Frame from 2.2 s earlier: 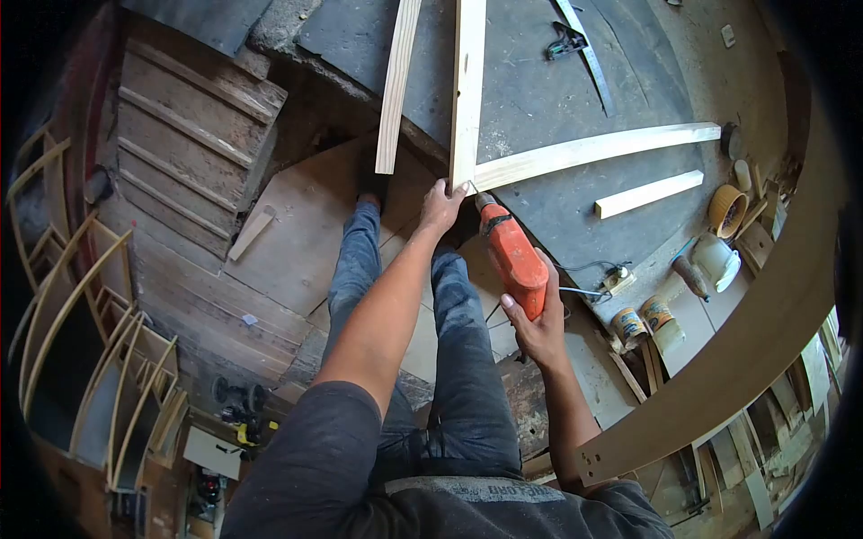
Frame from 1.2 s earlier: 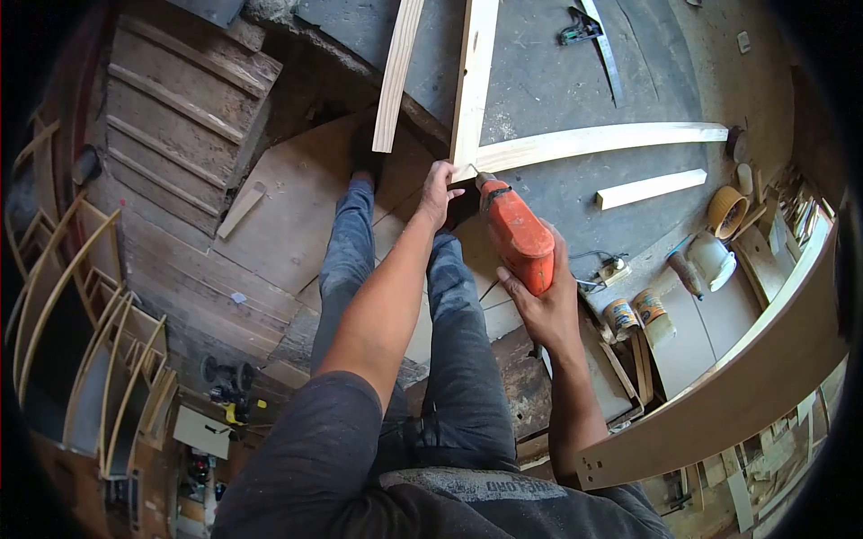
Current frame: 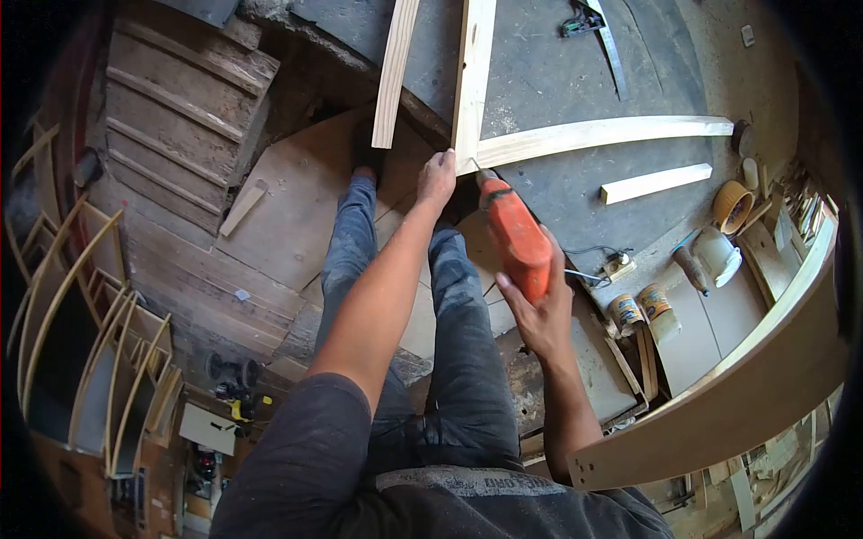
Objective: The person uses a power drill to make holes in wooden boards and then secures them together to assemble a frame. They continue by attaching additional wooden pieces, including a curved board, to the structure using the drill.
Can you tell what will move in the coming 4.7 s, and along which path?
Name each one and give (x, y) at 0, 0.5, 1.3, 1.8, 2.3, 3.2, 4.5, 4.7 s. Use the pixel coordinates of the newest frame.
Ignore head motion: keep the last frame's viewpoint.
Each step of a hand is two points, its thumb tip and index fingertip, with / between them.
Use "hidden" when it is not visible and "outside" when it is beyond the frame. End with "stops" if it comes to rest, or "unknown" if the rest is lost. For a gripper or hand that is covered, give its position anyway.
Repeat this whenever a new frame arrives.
orange power drill: (516, 234) (619, 190) (598, 169) stops
long straight wooden post: (394, 61) (407, 45) (528, 310) (556, 316) (563, 311) (518, 304) (500, 285) (500, 289)
left hand: (452, 152)/(449, 152) (409, 106)/(386, 98) (537, 399)/(527, 363) (535, 384)/(534, 338) (541, 370)/(536, 330) (469, 200)/(474, 162) (487, 186)/(500, 168) (485, 186)/(498, 173)
right hand: (501, 277)/(544, 226) (590, 206)/(634, 197) (492, 235)/(512, 196) (505, 197)/(486, 202) (504, 191)/(481, 198) (497, 185)/(478, 193) (503, 244)/(485, 247) (505, 245)/(486, 248)

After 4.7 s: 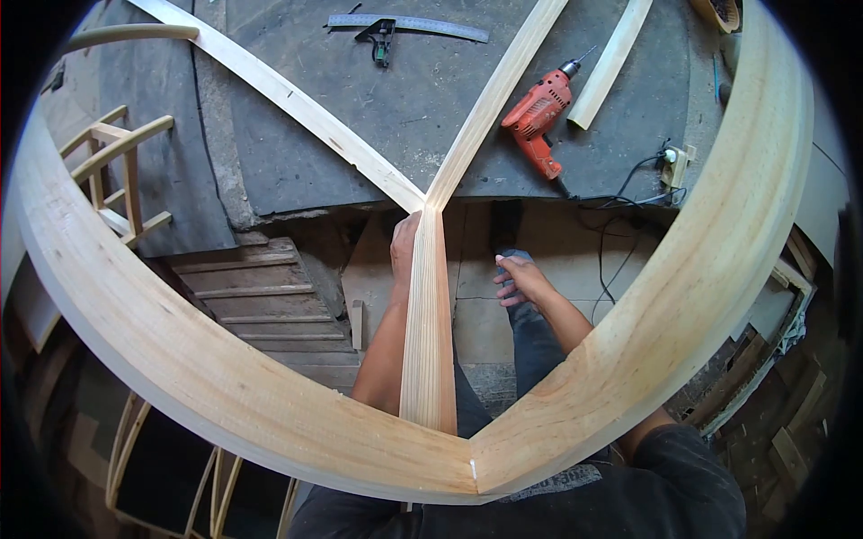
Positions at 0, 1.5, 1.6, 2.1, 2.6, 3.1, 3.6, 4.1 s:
long straight wooden post: (430, 323) (433, 316) (432, 315) (406, 238) (336, 278) (341, 296) stops
left hand: (432, 231)/(431, 215) (433, 231)/(428, 216) (434, 231)/(428, 217) (432, 229)/(426, 217) (443, 223)/(419, 206) stops
right hand: (496, 256)/(496, 264) (494, 269)/(497, 276) (495, 271)/(498, 276) (503, 288)/(494, 286) (471, 316)/(462, 312) (490, 322)/(482, 321) (493, 320)/(484, 319) (492, 327)/(484, 326)

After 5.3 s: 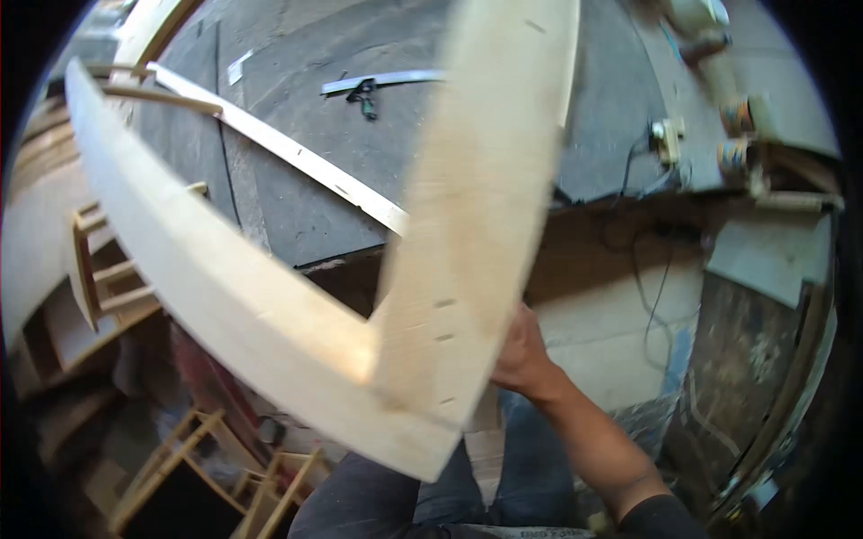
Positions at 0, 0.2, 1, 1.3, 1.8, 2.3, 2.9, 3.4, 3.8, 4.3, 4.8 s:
long straight wooden post: (436, 360) (454, 366) (415, 310) (489, 292) (427, 310) (385, 326) (382, 386) (392, 379) (449, 361) (432, 372) (388, 296)
left hand: (457, 235)/(438, 228) (442, 237)/(427, 230) (432, 282)/(399, 266) (438, 249)/(417, 240) (414, 283)/(390, 256) (342, 410)/(340, 326) (348, 393)/(346, 310) (342, 383)/(342, 300) (329, 365)/(335, 292) (334, 368)/(328, 303) (302, 396)/(270, 374)
right hand: (448, 339)/(465, 272) (407, 348)/(397, 273) (400, 308)/(389, 279) (399, 308)/(385, 285) (398, 314)/(399, 280) (394, 319)/(402, 278) (465, 356)/(488, 304) unknown

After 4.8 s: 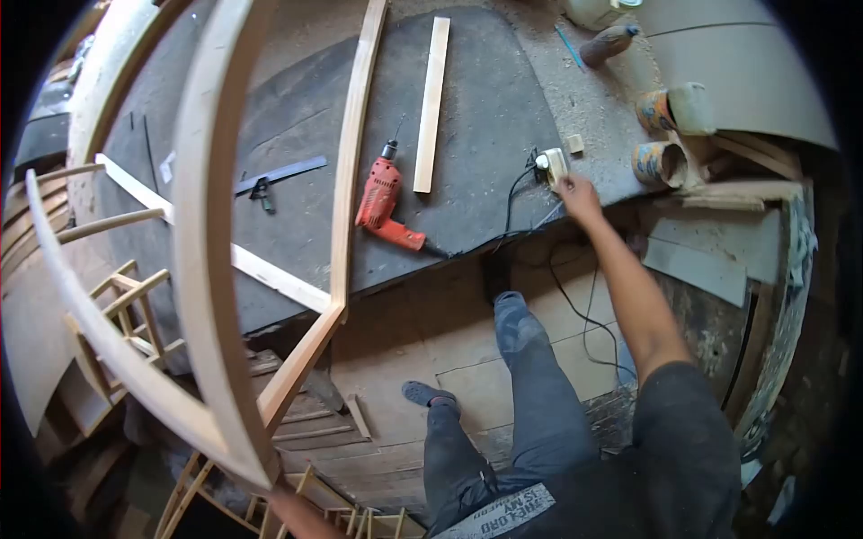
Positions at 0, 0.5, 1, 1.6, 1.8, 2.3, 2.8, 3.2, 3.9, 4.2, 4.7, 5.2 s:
long straight wooden post: (297, 367) (295, 395) (296, 388) (295, 377) (297, 375) (302, 368) (293, 376) (292, 375) (293, 379) stops
blue pencil: (569, 47) (569, 47) (569, 47) (574, 52) (552, 76) (484, 204) (398, 357) (398, 364) (358, 312) (329, 295) (318, 300) (347, 303)
left hand: (251, 439)/(232, 427) (267, 447)/(243, 444) (249, 448)/(241, 435) (255, 446)/(253, 421) (245, 442)/(245, 413) (253, 450)/(238, 424) (251, 455)/(242, 428) (252, 455)/(241, 426) (259, 452)/(239, 430) (261, 452)/(238, 426) (256, 452)/(238, 428) (254, 453)/(239, 429)
right hand: (558, 182)/(562, 180) (570, 65)/(574, 56) (575, 60)/(582, 56) (570, 56)/(577, 52) (546, 76)/(558, 75) (438, 309)/(435, 295) (411, 363)/(418, 339) (405, 360)/(409, 340) (342, 320)/(343, 309) (312, 309)/(317, 304) (300, 317)/(307, 311) (321, 323)/(322, 315)

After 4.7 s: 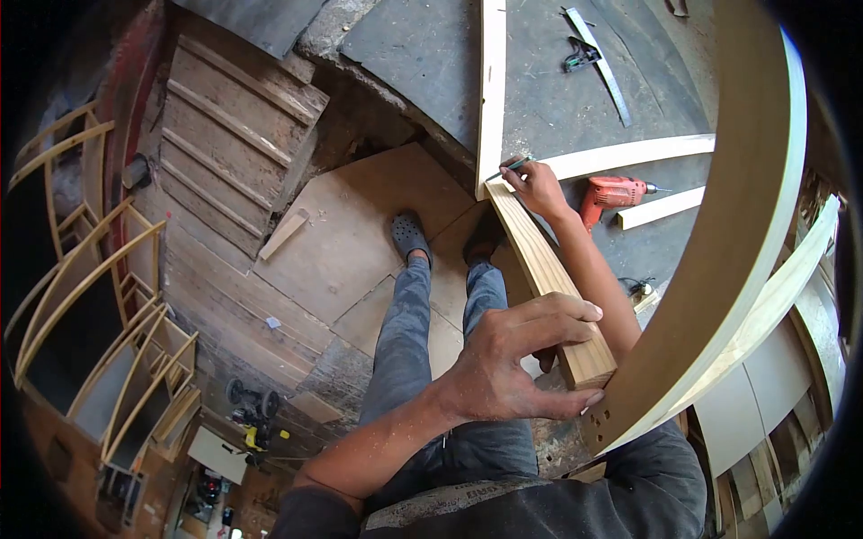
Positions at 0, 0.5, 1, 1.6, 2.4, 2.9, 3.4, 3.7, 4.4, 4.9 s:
orange power drill: (611, 193) (611, 193) (611, 193) (611, 193) (611, 193) (611, 193) (611, 193) (620, 235) (539, 248) (536, 244)
long straight wooden post: (542, 267) (533, 264) (536, 270) (552, 272) (555, 315) (352, 228) (425, 11) (433, 36) (430, 88) (430, 88)
blue pencil: (510, 170) (535, 214) (489, 230) (530, 224) (613, 226) (650, 204) stops
left hand: (587, 396)/(591, 337) (588, 396)/(588, 338) (586, 395)/(589, 337) (582, 396)/(596, 338) (558, 417)/(580, 346) (468, 239)/(406, 153) (450, 94)/(450, 79) (453, 142)/(446, 105) (483, 200)/(469, 190) (483, 199)/(472, 188)
right hand: (504, 170)/(506, 170) (531, 213)/(533, 206) (483, 233)/(488, 214) (521, 214)/(519, 201) (605, 229)/(617, 217) (628, 197)/(661, 201) (588, 201)/(634, 194) (600, 261)/(640, 234) (525, 283)/(554, 239) unknown

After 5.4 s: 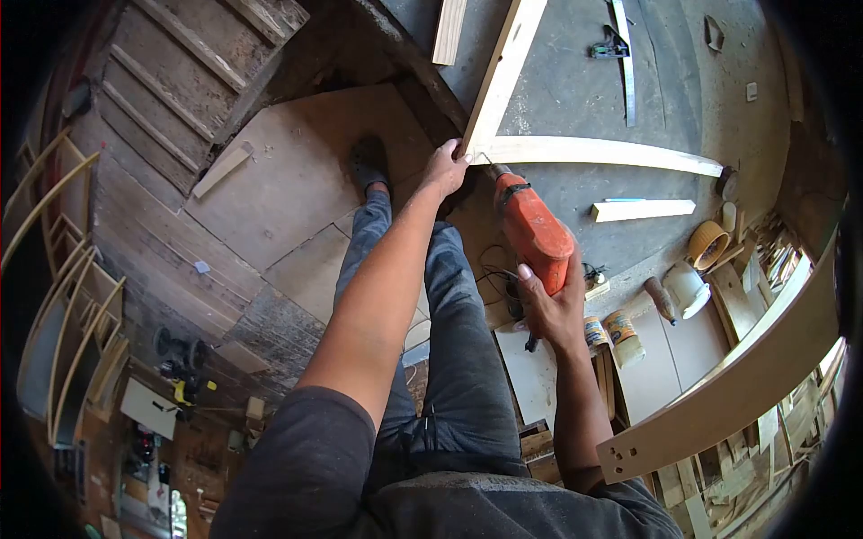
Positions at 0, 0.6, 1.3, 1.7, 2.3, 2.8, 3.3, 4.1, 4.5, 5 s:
orange power drill: (534, 230) (532, 223) (528, 219) (520, 222) (500, 210) (495, 202) (499, 208) (506, 233) (501, 233) (497, 228)
left hand: (469, 155)/(462, 142) (468, 155)/(459, 142) (467, 154)/(457, 140) (459, 158)/(449, 146) (449, 154)/(440, 141) (449, 159)/(443, 141) (447, 162)/(434, 155) (448, 160)/(440, 154) (446, 160)/(439, 153) (447, 159)/(442, 148)
right hand: (521, 265)/(554, 222) (512, 260)/(549, 220) (510, 253)/(548, 210) (501, 258)/(540, 212) (482, 243)/(519, 196) (476, 233)/(509, 188) (477, 243)/(512, 195) (482, 271)/(519, 223) (482, 270)/(519, 218) (484, 268)/(514, 216)

